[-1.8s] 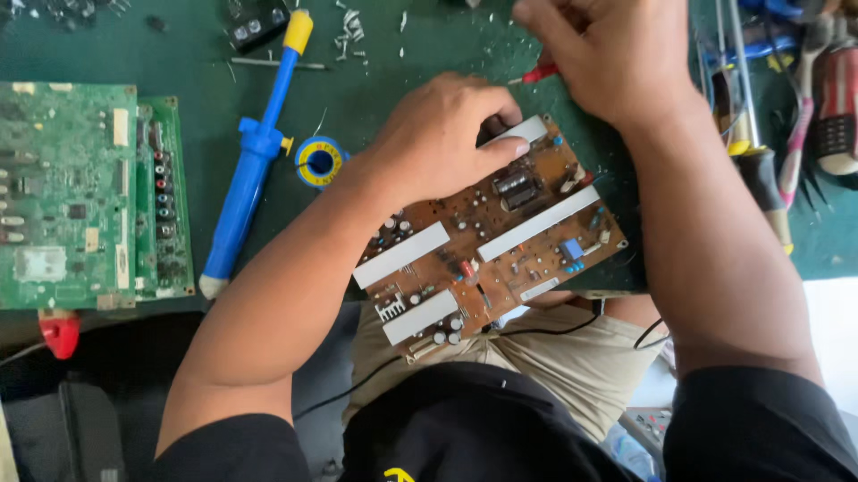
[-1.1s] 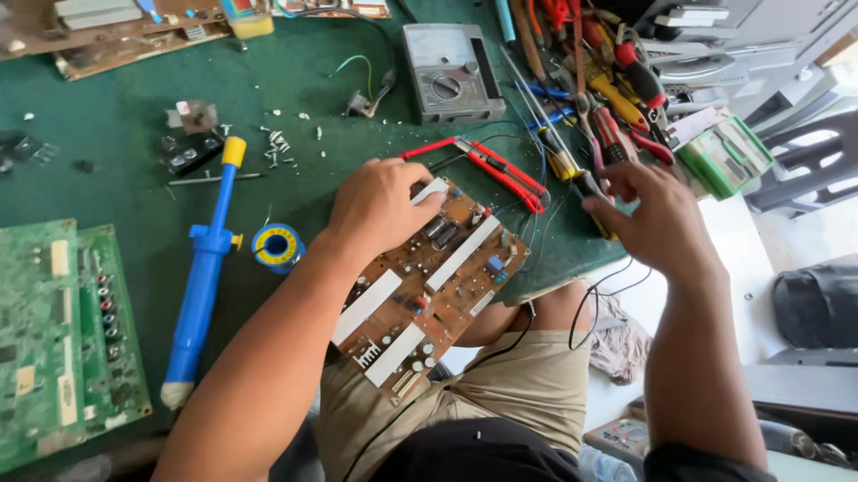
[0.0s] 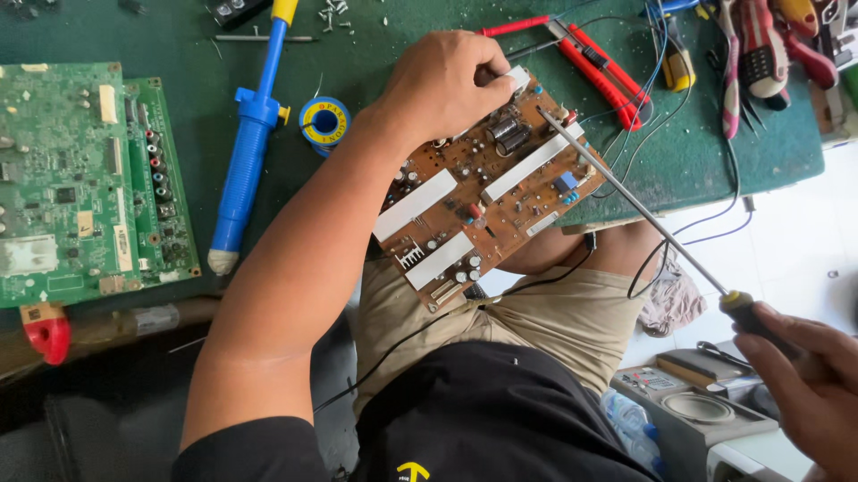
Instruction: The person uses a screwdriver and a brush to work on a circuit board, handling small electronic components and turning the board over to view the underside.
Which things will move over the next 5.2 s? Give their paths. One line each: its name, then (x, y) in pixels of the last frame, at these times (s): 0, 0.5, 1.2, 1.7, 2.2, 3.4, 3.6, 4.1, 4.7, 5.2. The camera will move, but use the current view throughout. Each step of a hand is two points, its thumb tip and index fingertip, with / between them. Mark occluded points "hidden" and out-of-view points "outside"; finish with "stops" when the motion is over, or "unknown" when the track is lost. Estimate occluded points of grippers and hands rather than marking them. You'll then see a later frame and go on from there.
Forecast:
long screwdriver with black and yellow handle: (711, 278) (692, 271) (685, 260) (690, 280) (689, 277) (711, 217) (716, 207) (695, 179) (660, 173) (626, 140)
left hand: (515, 86)/(503, 93) (518, 85)/(502, 94) (512, 86)/(502, 100) (517, 85)/(501, 101) (516, 86)/(498, 100) (509, 99)/(534, 87) (514, 98)/(533, 88) (515, 95)/(531, 93) (513, 100)/(522, 104) (520, 93)/(528, 99)
right hand: (743, 350)/(763, 320) (722, 325)/(739, 300) (739, 327)/(741, 307) (733, 347)/(745, 316) (735, 333)/(738, 308) (688, 252)/(706, 231) (707, 225)/(740, 221) (670, 186)/(681, 190) (632, 175)/(666, 145) (630, 151)/(656, 164)

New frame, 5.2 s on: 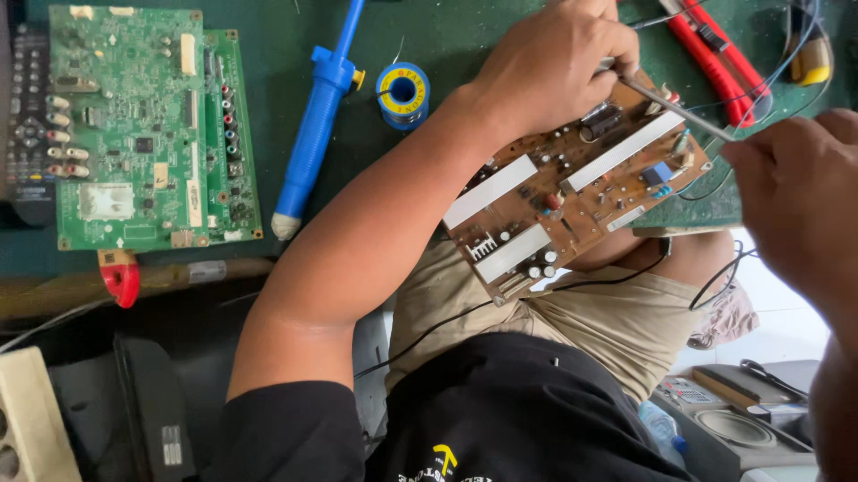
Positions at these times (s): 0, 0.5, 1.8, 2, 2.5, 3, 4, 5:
long screwdriver with black and yellow handle: (731, 138) hidden (804, 269) (789, 262) (817, 268) (781, 258) (790, 258) hidden
left hand: (610, 75)/(619, 83) (618, 80)/(626, 74) (588, 72)/(598, 79) (587, 79)/(602, 74) (596, 68)/(599, 71) (599, 64)/(608, 70) (613, 74)/(636, 79) outside
right hand: (727, 150)/(757, 168) (732, 149)/(769, 151) (674, 300)/(669, 306) (668, 300)/(663, 301) (674, 301)/(676, 312) (662, 301)/(661, 302) (662, 300)/(657, 298) outside

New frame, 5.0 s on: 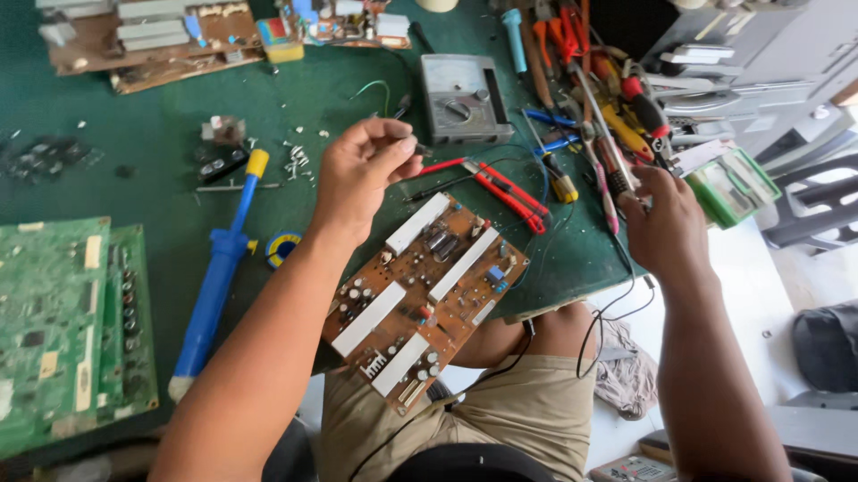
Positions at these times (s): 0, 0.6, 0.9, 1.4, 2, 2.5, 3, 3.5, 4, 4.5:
long screwdriver with black and yellow handle: (617, 161) (626, 118) (596, 107) stops
pink and white toothbrush: (601, 181) (601, 181) (590, 173) (437, 82) (393, 99) (422, 80) (421, 88) (427, 97) (443, 79) (433, 76)
small black three-legged transistor: (418, 147) (435, 150) (429, 139) (385, 112) (376, 123) (388, 123) (388, 125) (391, 130) (376, 116) (399, 126)
left hand: (411, 151)/(408, 142) (429, 165)/(425, 146) (424, 156)/(424, 138) (384, 129)/(381, 113) (385, 142)/(380, 125) (391, 139)/(382, 128) (395, 140)/(385, 136) (402, 147)/(390, 145) (378, 134)/(370, 128) (401, 146)/(391, 139)
right hand: (628, 203)/(636, 178) (610, 172)/(604, 170) (596, 168)/(593, 168) (484, 90)/(481, 90) (424, 138)/(422, 131) (441, 119)/(441, 111) (433, 125)/(436, 119) (428, 137)/(428, 130) (451, 117)/(453, 112) (447, 112)/(448, 108)

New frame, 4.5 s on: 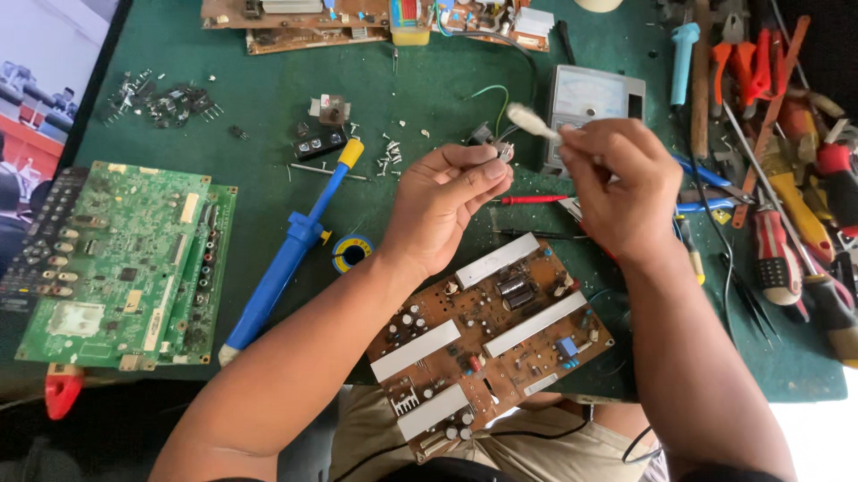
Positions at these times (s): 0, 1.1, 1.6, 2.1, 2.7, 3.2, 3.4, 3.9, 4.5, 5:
pink and white toothbrush: (563, 139) hidden hidden hidden (599, 179) (598, 182) (598, 181) (599, 183) (600, 184) (615, 194)
small black three-legged transistor: (504, 151) hidden hidden hidden (519, 184) (518, 191) (520, 191) (520, 192) (521, 193) (527, 202)
right hand: (566, 149)/(568, 146) (580, 207)/(551, 194) (536, 206)/(520, 215) (562, 199)/(535, 209) (517, 214)/(543, 199) (518, 218)/(542, 207) (520, 219)/(544, 207) (520, 220)/(542, 210) (521, 220)/(543, 209) (533, 208)/(551, 196)

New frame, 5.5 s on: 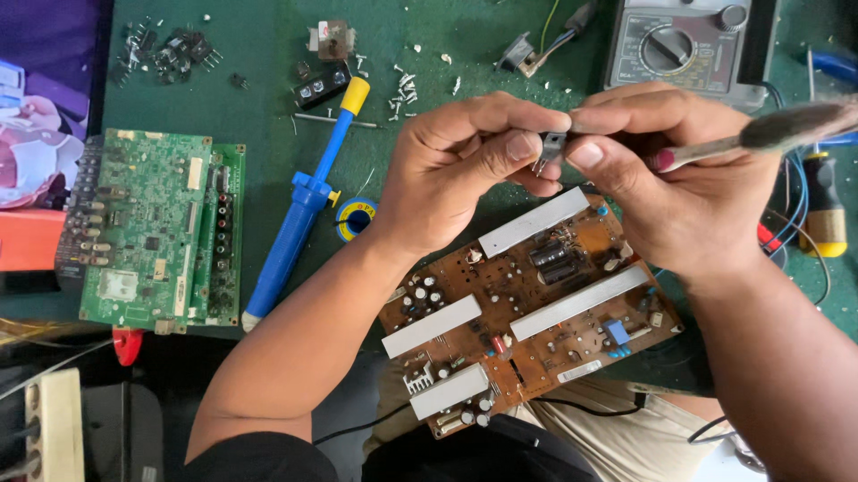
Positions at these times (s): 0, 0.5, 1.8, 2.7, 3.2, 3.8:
pink and white toothbrush: (724, 146) (723, 144) (723, 141) (716, 140) (708, 133) outside
small black three-legged transistor: (551, 146) (553, 150) (552, 151) (551, 149) (548, 141) (480, 67)
left hand: (535, 155)/(559, 134) (536, 157)/(561, 135) (536, 157)/(561, 139) (534, 156)/(558, 139) (528, 152)/(551, 127) (464, 75)/(479, 47)
right hand: (579, 152)/(590, 130) (580, 155)/(590, 134) (576, 154)/(585, 138) (574, 156)/(583, 138) (571, 147)/(584, 132) outside

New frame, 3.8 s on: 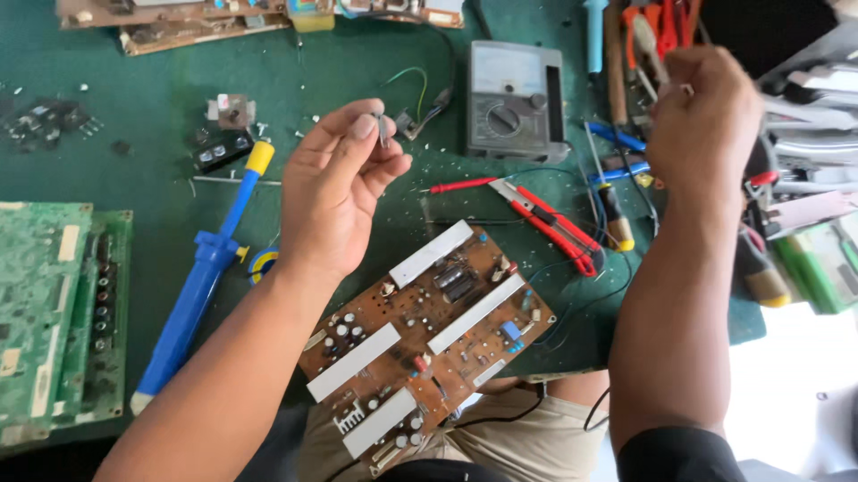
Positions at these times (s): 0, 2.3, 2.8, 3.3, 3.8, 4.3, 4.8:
pink and white toothbrush: (666, 87) (626, 154) stops
red and black multimeter probes: (463, 185) hidden hidden hidden (449, 180) (435, 208) (433, 197)
right hand: (689, 97)/(672, 64) (411, 215)/(407, 191) (395, 217)/(380, 181) (401, 239)/(376, 207) (437, 198)/(433, 169) (429, 219)/(419, 212) (427, 221)/(409, 221)

